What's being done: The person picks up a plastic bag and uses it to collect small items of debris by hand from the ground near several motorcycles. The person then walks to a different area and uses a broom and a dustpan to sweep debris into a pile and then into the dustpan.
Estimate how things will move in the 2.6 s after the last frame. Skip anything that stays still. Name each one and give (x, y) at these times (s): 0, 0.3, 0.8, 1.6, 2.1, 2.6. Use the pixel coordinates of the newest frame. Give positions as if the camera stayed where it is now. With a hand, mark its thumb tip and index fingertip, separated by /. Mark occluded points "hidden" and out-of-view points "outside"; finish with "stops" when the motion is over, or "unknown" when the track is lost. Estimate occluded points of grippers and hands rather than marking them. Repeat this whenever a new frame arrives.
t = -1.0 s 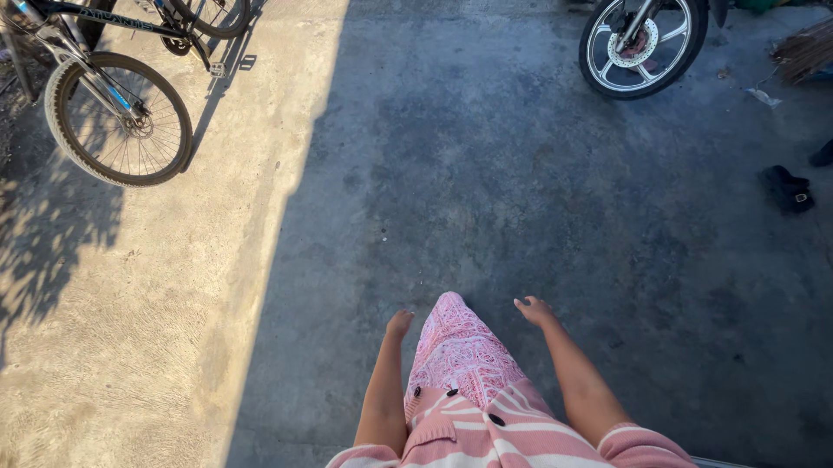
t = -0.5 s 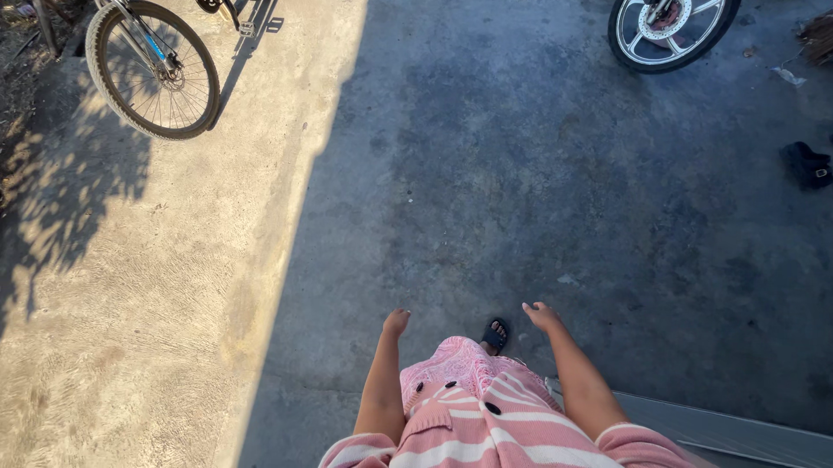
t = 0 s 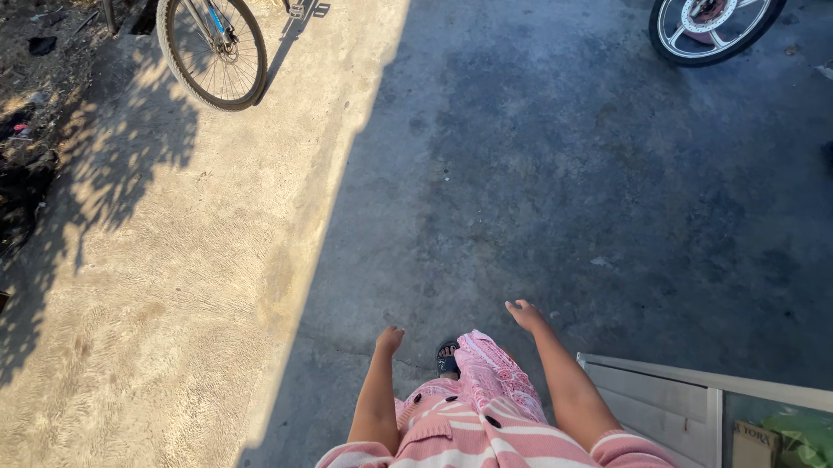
left hand: (409, 323)/(398, 318) (402, 370)/(395, 364) (388, 465)/(379, 459) outside outside outside
right hand: (500, 298)/(515, 295) (491, 338)/(507, 330) (467, 411)/(483, 395) outside outside outside

